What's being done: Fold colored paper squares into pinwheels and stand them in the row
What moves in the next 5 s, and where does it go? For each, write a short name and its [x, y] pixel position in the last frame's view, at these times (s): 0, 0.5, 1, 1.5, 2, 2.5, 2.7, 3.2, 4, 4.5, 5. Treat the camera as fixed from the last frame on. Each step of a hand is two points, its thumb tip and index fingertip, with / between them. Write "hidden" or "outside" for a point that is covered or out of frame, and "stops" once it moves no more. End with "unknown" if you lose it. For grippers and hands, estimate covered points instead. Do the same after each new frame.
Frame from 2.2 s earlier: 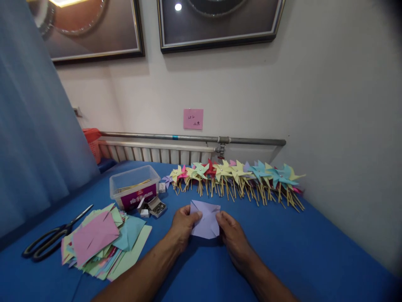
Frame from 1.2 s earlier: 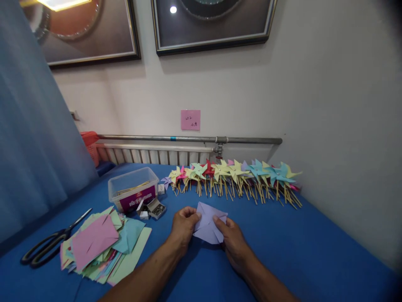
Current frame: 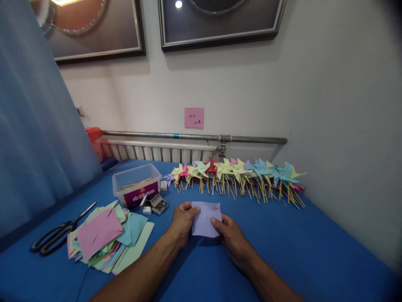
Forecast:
lavender paper square for a pinwheel: [206, 219] [209, 223] [212, 216] stops
left hand: [204, 207]/[199, 208] [205, 214]/[199, 213] [208, 213]/[202, 214] [206, 210]/[200, 212] [206, 209]/[200, 211] [207, 212]/[204, 212] [208, 214]/[207, 214] [208, 220]/[211, 219] [212, 215]/[208, 220] [212, 214]/[205, 220] [211, 215]/[204, 220]
right hand: [210, 215]/[206, 217] [211, 218]/[211, 219] [214, 212]/[211, 209] [213, 213]/[209, 211] stops

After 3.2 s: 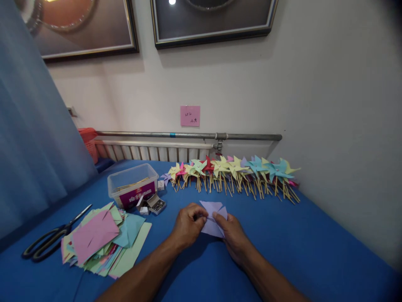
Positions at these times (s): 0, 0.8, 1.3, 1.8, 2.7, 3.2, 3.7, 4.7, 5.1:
left hand: [205, 218]/[209, 217] [209, 213]/[205, 218] [209, 212]/[202, 218] stops
right hand: [211, 211]/[208, 211] [211, 211]/[208, 211] [212, 209]/[207, 211] [209, 212]/[207, 211] [205, 217]/[203, 216] [206, 217]/[204, 214] [217, 204]/[210, 212] [206, 215]/[209, 218] [206, 215]/[206, 221]

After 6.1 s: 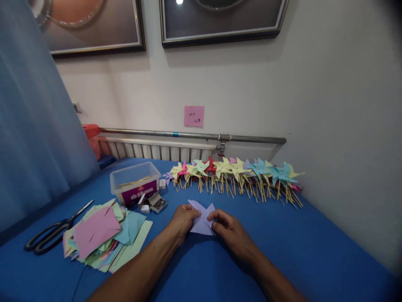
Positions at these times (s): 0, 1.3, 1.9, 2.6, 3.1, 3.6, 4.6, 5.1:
lavender paper square for a pinwheel: [202, 218] [208, 222] [208, 221] [207, 221] [208, 221] [207, 222] [212, 220] [213, 219]
left hand: [202, 212]/[194, 214] [210, 216]/[201, 219] [209, 214]/[202, 219] [209, 216]/[202, 218] [209, 216]/[203, 218] [211, 214]/[202, 219] [211, 220]/[207, 223] [213, 217]/[206, 226]
right hand: [212, 223]/[208, 222] [210, 214]/[213, 206] [210, 216]/[215, 205] [209, 214]/[211, 211] [209, 213]/[208, 217] [208, 213]/[208, 218] [214, 211]/[213, 215] [214, 210]/[214, 215]

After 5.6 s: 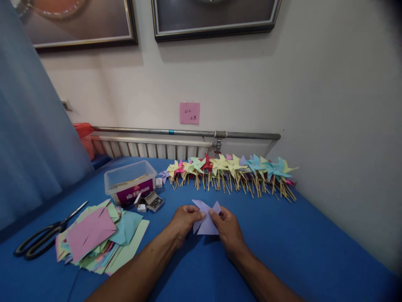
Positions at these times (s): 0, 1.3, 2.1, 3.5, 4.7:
lavender paper square for a pinwheel: [207, 217] [208, 215] [205, 219] [201, 212] [205, 218]
right hand: [208, 207]/[208, 211] [210, 208]/[209, 210] [206, 210]/[207, 214] [206, 215]/[209, 221] [204, 214]/[202, 213]

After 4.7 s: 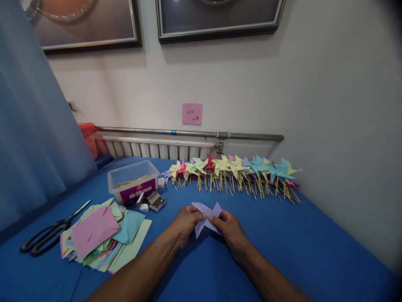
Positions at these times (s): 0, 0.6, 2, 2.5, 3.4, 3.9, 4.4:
left hand: [209, 217]/[206, 216] [209, 214]/[204, 216] [205, 213]/[201, 218] [207, 215]/[202, 218] [207, 215]/[202, 218] [170, 192]/[171, 195] [160, 200]/[159, 202]

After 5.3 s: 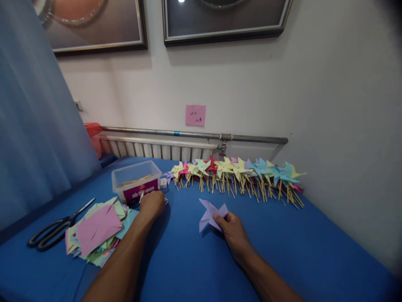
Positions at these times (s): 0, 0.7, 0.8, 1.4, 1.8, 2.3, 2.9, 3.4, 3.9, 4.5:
left hand: [162, 200]/[160, 201] [163, 199]/[160, 201] [163, 199]/[160, 201] [162, 200]/[161, 202] [163, 200]/[163, 202] [159, 199]/[159, 200] [164, 202]/[161, 202] [161, 200]/[160, 202] [186, 209]/[184, 212] [183, 218]/[186, 220]

